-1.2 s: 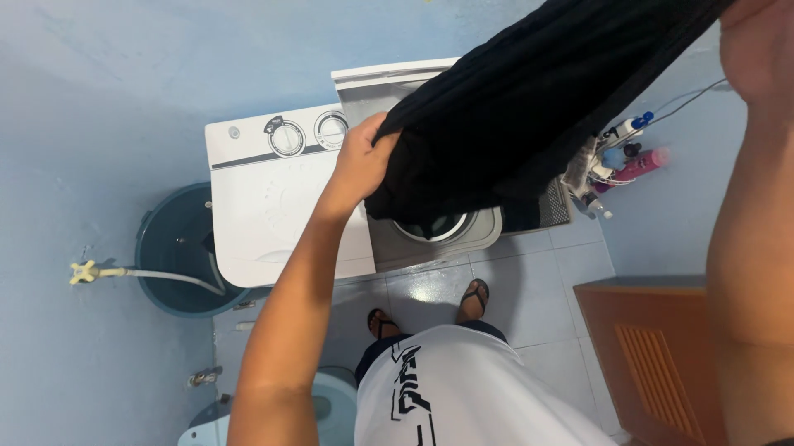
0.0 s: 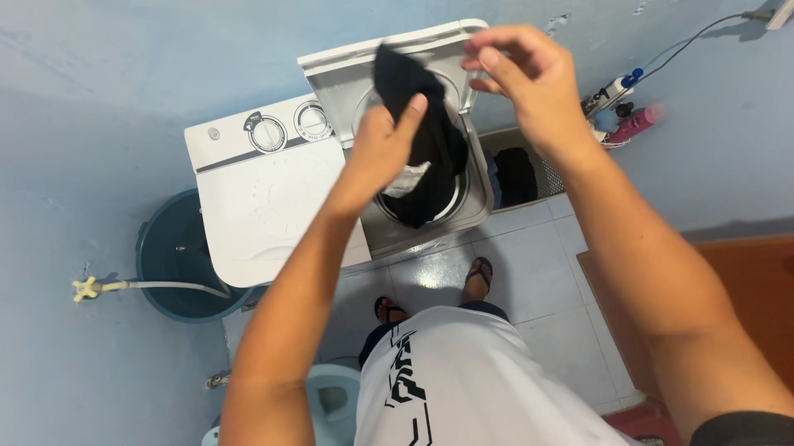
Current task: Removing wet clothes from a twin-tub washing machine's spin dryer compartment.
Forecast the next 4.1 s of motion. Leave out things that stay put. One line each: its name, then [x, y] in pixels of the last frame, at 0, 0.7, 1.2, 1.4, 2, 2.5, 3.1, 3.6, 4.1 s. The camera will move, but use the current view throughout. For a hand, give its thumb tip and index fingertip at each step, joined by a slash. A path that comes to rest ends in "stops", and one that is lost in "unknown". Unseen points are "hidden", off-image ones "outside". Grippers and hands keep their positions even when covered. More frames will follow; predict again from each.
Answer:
black garment: [424, 142] [379, 109] [434, 129] [493, 125] [551, 112] [532, 98] [439, 122] [553, 102] [615, 108]
left hand: [423, 102]/[424, 126] [352, 27]/[363, 65] [303, 79]/[298, 126] [332, 101]/[313, 143] [475, 166]/[460, 139] [417, 148]/[416, 119] [440, 11]/[443, 27] [497, 3]/[491, 23] [568, 34]/[569, 38]
right hand: [482, 65]/[472, 53] [419, 171]/[420, 148] [565, 72]/[571, 64] [628, 42]/[638, 34] [616, 2]/[605, 0] outside/[653, 4] [561, 171]/[553, 139] [503, 185]/[536, 113] [632, 118]/[596, 113]

